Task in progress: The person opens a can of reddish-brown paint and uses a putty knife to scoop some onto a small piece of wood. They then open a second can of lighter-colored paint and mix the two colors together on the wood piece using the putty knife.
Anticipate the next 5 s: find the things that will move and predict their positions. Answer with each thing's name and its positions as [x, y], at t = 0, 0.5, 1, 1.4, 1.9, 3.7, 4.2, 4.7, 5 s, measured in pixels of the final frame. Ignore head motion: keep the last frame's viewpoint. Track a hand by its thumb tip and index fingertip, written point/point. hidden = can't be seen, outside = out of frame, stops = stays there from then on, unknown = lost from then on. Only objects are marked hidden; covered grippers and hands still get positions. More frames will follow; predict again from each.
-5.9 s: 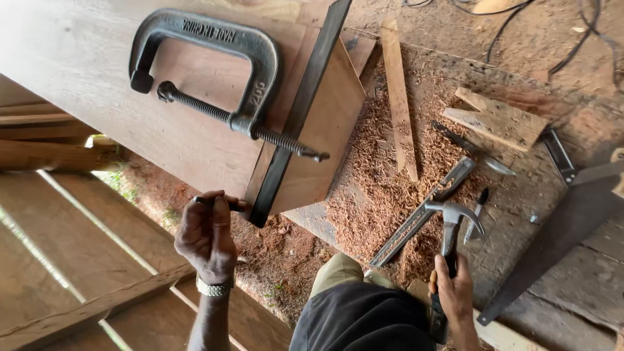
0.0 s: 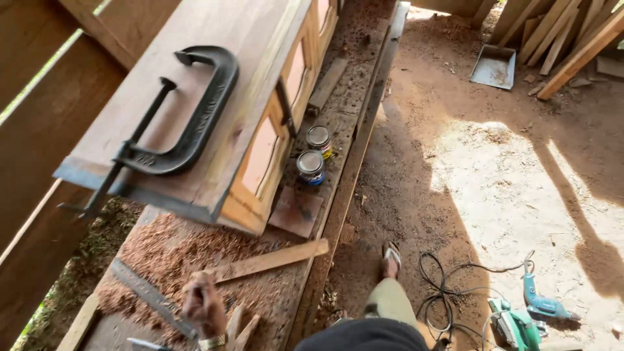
claw hammer: hidden hidden [454, 243] [451, 232] [457, 230] hidden [449, 192] [363, 111] [354, 113]
small dark nail punch: [199, 292] hidden hidden hidden hidden [299, 282] [293, 277] [346, 192] [345, 177]

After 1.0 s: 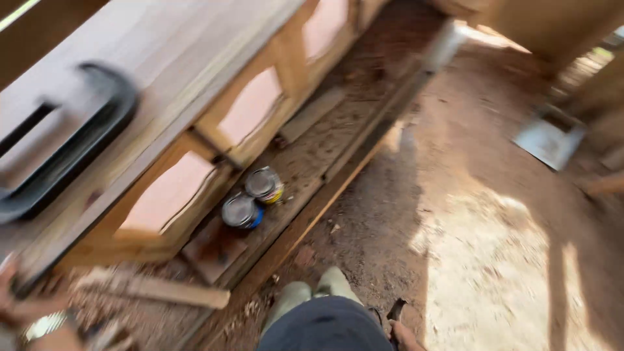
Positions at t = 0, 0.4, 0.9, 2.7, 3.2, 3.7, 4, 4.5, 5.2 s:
claw hammer: [396, 316] [401, 300] [407, 301] hidden [400, 273] [339, 153] [334, 149] [340, 143] [359, 145]
small dark nail punch: hidden hidden hidden [198, 319] [199, 309] [266, 254] [277, 232] [293, 202] [310, 169]
left hand: [11, 277]/[20, 262] [29, 272]/[37, 267] [22, 271]/[36, 273] [196, 303]/[206, 310] [203, 299]/[204, 302] [270, 249]/[267, 244] [315, 195]/[312, 191] [320, 166]/[318, 164] [356, 214]/[344, 216]
right hand: [397, 322]/[395, 332] [397, 301]/[399, 313] [402, 309]/[397, 310] unknown

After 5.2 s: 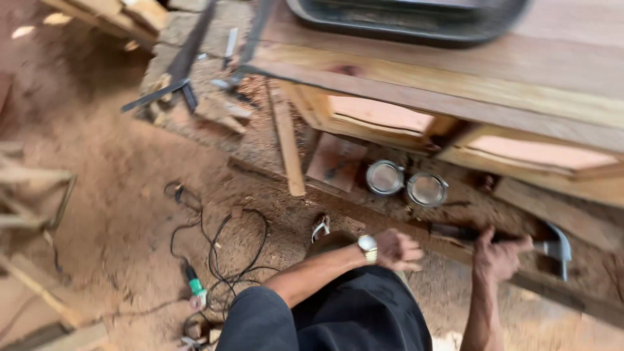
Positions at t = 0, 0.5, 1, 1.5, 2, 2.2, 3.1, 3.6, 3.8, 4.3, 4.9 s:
claw hammer: [507, 242] [499, 222] [469, 192] stops
long notched wooden strip: [286, 137] [271, 112] [251, 78] [249, 66] [183, 23] [153, 7] outside stops
thin dark knife blade: [232, 91] [232, 91] [232, 91] [232, 91] [232, 91] [232, 91] [247, 62] [253, 74] [253, 79] [255, 83] [259, 89]
left hand: [416, 266]/[409, 252] [302, 176]/[285, 179] [252, 147]/[246, 138] [251, 123]/[251, 122] [181, 79]/[181, 91] [152, 46]/[147, 62] [259, 58]/[260, 55] [244, 67]/[249, 62] [242, 71]/[247, 68] [216, 56]/[222, 52] [254, 78]/[262, 72]
right hand: [490, 225]/[531, 237] [493, 215]/[532, 222] [359, 216]/[369, 219] [313, 200]/[322, 201] [324, 226]/[330, 225] [329, 246]/[336, 250] [281, 116]/[289, 115] [280, 115]/[287, 119] [282, 115]/[292, 120] [302, 122]/[314, 131] [265, 75]/[269, 76]

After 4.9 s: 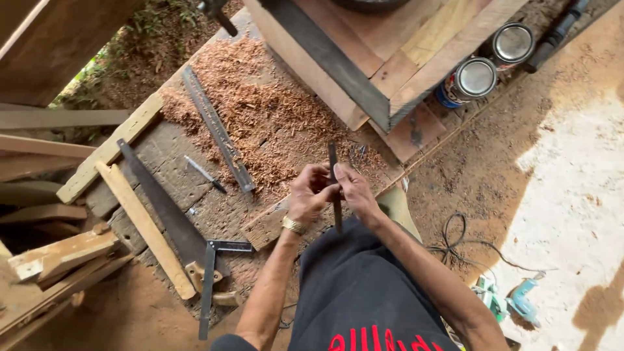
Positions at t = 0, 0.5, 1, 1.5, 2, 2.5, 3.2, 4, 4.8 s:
thin dark knife blade: [335, 187] [383, 180] [392, 182] [394, 194] [395, 196] [372, 203] [456, 225] [494, 147] [516, 140]
blue-labelled paint can: [468, 82] [468, 82] [468, 82] [468, 82] [468, 82] [468, 82] [468, 82] [427, 100] [424, 151]
left hand: [334, 185]/[328, 172] outside outside [271, 251]/[251, 257] [204, 231]/[199, 236] [277, 253]/[252, 229] [273, 230]/[251, 217] [450, 116]/[452, 79] [427, 157]/[421, 135]
right hand: [335, 171]/[325, 170] [373, 183]/[367, 182] [380, 190]/[375, 191] [380, 201]/[382, 200] [386, 208]/[391, 202] [377, 215]/[378, 207] [452, 236]/[458, 231] [511, 165]/[512, 161] [529, 162]/[519, 158]

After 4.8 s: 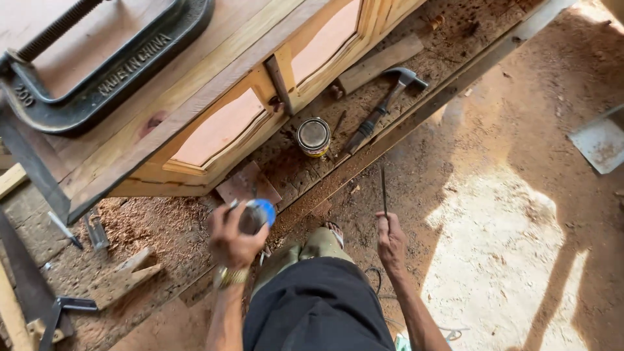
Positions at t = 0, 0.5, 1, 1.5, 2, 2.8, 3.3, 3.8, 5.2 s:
thin dark knife blade: [384, 195] [263, 213] [221, 244] [239, 248] [315, 236] [316, 233] [315, 229] [315, 235] [254, 240]
blue-labelled paint can: [254, 216] [166, 251] [172, 244] [174, 243] [184, 250] [179, 251] [175, 247] [180, 254] [180, 258]
left hand: [261, 221]/[243, 204] [179, 253]/[151, 242] [180, 260]/[157, 231] [181, 258]/[156, 235] [188, 273]/[165, 234] [181, 276]/[160, 238] [173, 271]/[157, 232] [182, 279]/[162, 243] [189, 273]/[163, 248]
right hand: [383, 219]/[378, 214] [274, 226]/[269, 221] [233, 255]/[231, 250] [245, 259]/[245, 248] [317, 248]/[321, 237] [326, 244]/[326, 233] [328, 238]/[325, 231] [326, 242]/[324, 234] [271, 248]/[268, 240]

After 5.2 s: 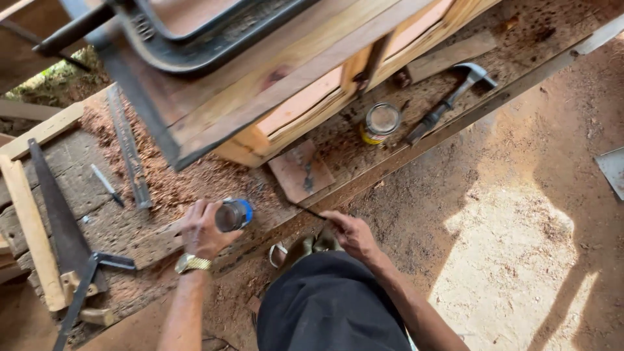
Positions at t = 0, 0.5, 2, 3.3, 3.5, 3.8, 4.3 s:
thin dark knife blade: [312, 213] [292, 220] [274, 230] [281, 231] [284, 233] [282, 227] [289, 210]
left hand: [238, 233]/[219, 203] [245, 228]/[218, 197] [238, 228]/[216, 195] [241, 229]/[231, 194] [243, 227]/[232, 196] [244, 221]/[228, 194] [249, 221]/[238, 194]
right hand: [328, 224]/[326, 216] [285, 240]/[282, 238] [255, 225]/[249, 212] [256, 224]/[259, 214] [258, 221]/[262, 213] [267, 216]/[270, 206] [282, 212]/[290, 197]

